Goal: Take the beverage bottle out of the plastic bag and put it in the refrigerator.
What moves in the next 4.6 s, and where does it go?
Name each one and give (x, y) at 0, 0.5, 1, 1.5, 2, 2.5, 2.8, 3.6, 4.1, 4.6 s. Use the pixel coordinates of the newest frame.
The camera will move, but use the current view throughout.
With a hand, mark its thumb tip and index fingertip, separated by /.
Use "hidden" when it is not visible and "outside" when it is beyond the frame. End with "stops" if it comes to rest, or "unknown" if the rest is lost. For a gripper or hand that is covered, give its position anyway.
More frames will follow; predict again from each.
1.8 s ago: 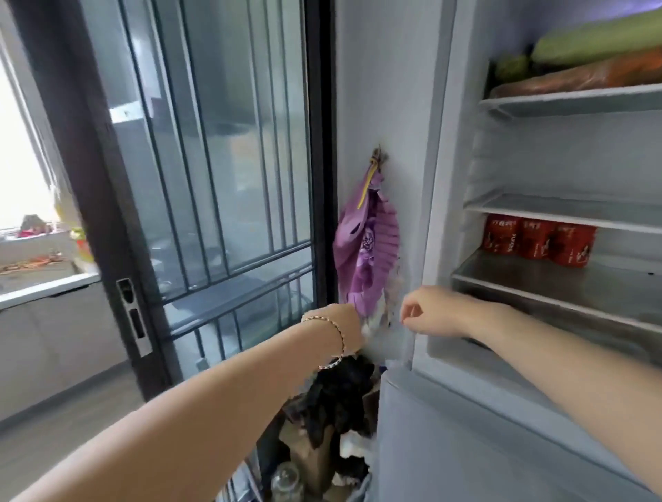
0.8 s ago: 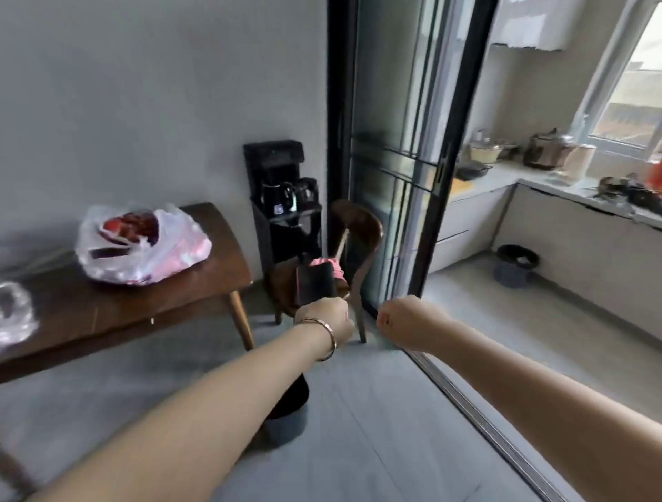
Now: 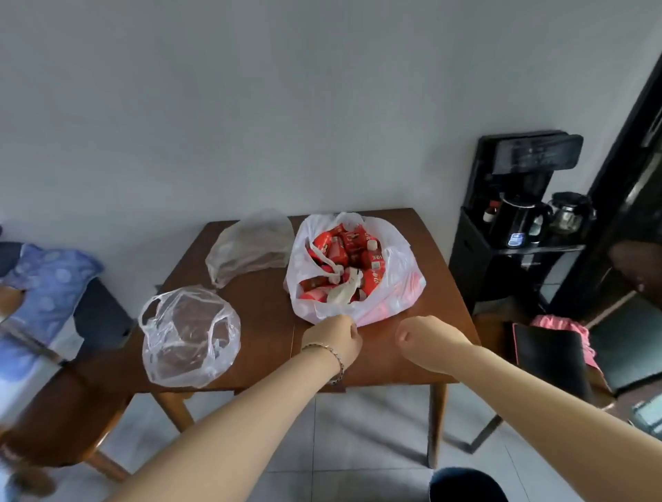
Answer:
red juice bottle with white cap: hidden hidden hidden (373, 272) (361, 258) (362, 258) (370, 264) (363, 260) stops
red juice bottle with white cap: hidden hidden (338, 273) (338, 273) (338, 256) (339, 260) hidden hidden hidden hidden
red juice bottle with white cap: hidden (373, 256) (373, 256) (373, 256) (373, 256) (373, 256) (373, 256) (379, 266) (364, 258) (360, 236)
left hand: (350, 325)/(350, 341) (333, 254)/(337, 257) (330, 277)/(337, 274) (328, 272)/(339, 264) (339, 256)/(337, 252) (367, 251)/(354, 253) (380, 257)/(369, 255) (364, 258)/(354, 262) (361, 260)/(348, 265) (365, 260)/(353, 255)
right hand: (400, 335)/(400, 343) (355, 266)/(342, 253) (362, 289)/(351, 284) (364, 272)/(361, 266) (351, 263)/(354, 251) (363, 264)/(359, 241) (384, 262)/(369, 239) (390, 265)/(390, 260) (371, 266)/(379, 257) (355, 237)/(361, 231)

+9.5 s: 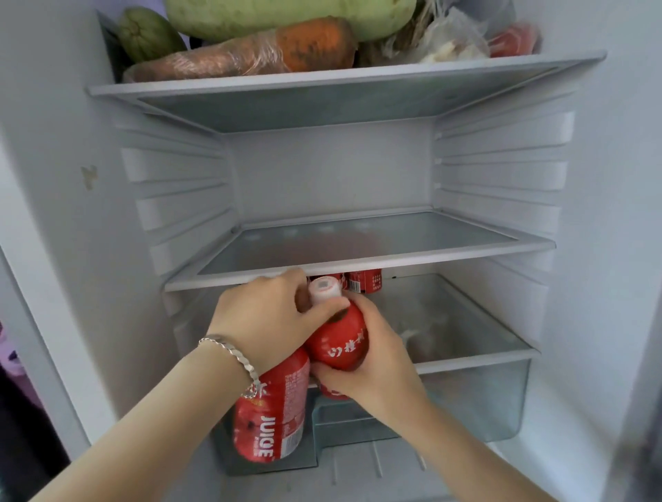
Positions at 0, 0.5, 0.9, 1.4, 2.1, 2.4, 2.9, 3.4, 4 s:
red juice bottle with white cap: (337, 336) (344, 333) (382, 315) (399, 278) stops
red juice bottle with white cap: (272, 402) (290, 354) (295, 337) (320, 334) (297, 337) (292, 341) (251, 305) stops
left hand: (350, 286)/(308, 292) (292, 271)/(281, 292) (327, 341)/(317, 299) (349, 351)/(339, 306) (326, 354)/(322, 316) (265, 330)/(290, 307) (247, 366)/(257, 363) (247, 368)/(253, 351) outside
right hand: (302, 371)/(333, 290) (313, 351)/(346, 283) (354, 325)/(388, 276) (404, 289)/(403, 285) (306, 385)/(290, 292) (274, 371)/(288, 291) (233, 308)/(263, 278) (269, 326)/(266, 312) outside

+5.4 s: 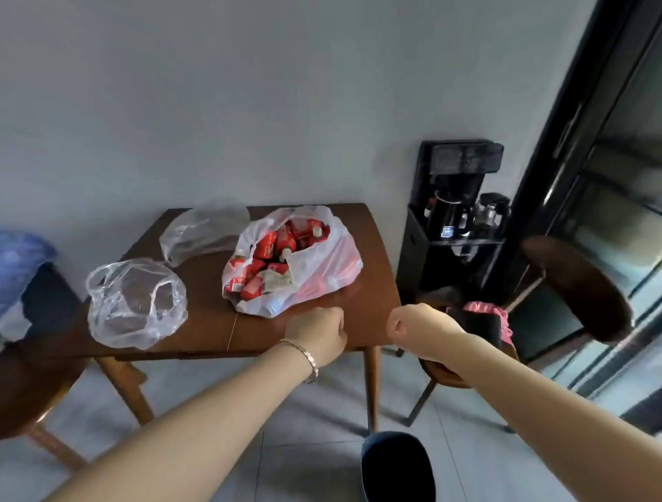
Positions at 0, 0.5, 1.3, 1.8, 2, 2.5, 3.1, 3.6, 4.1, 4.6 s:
red juice bottle with white cap: (286, 240) (286, 240) (286, 240) (286, 237) (287, 233) (289, 228) (292, 233) (300, 237) (294, 232) (284, 234)
red juice bottle with white cap: (266, 245) (266, 245) (266, 245) (266, 245) (266, 245) (281, 232) (279, 257) (275, 256) (271, 255) (266, 258)
white plastic shopping bag: (292, 260) (292, 260) (292, 260) (294, 241) (292, 240) (289, 228) stops
left hand: (342, 322)/(341, 326) (277, 253)/(277, 260) (270, 245)/(275, 231) (260, 215)/(266, 214) (253, 219)/(257, 218) (280, 232)/(284, 227) (290, 252)/(285, 236) (306, 238)/(298, 235) (295, 231)/(284, 233) (288, 225)/(281, 227)
right hand: (395, 325)/(391, 333) (315, 252)/(312, 256) (280, 252)/(282, 247) (285, 247)/(282, 244) (285, 237)/(284, 234) (287, 224)/(285, 222) (287, 235)/(292, 231) (301, 232)/(300, 221) (317, 233)/(315, 225) (309, 216)/(313, 216)

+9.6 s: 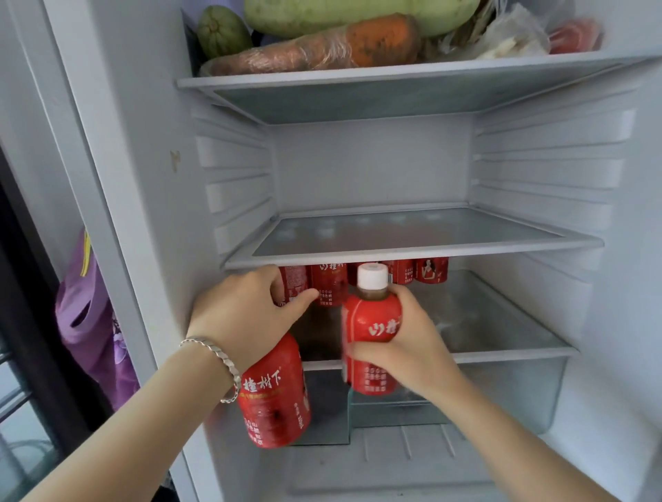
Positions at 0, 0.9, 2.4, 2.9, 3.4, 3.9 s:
red juice bottle with white cap: (372, 333) (371, 280) (371, 280) (371, 280) (371, 280) hidden
red juice bottle with white cap: (273, 391) (353, 368) (407, 273) (408, 279) (408, 279) hidden
left hand: (317, 282)/(275, 296) (372, 263)/(352, 291) (360, 303)/(358, 285) (332, 327)/(329, 336) outside unknown
right hand: (342, 354)/(364, 286) (313, 416)/(326, 313) (354, 290)/(424, 272) (368, 328)/(364, 338) outside unknown

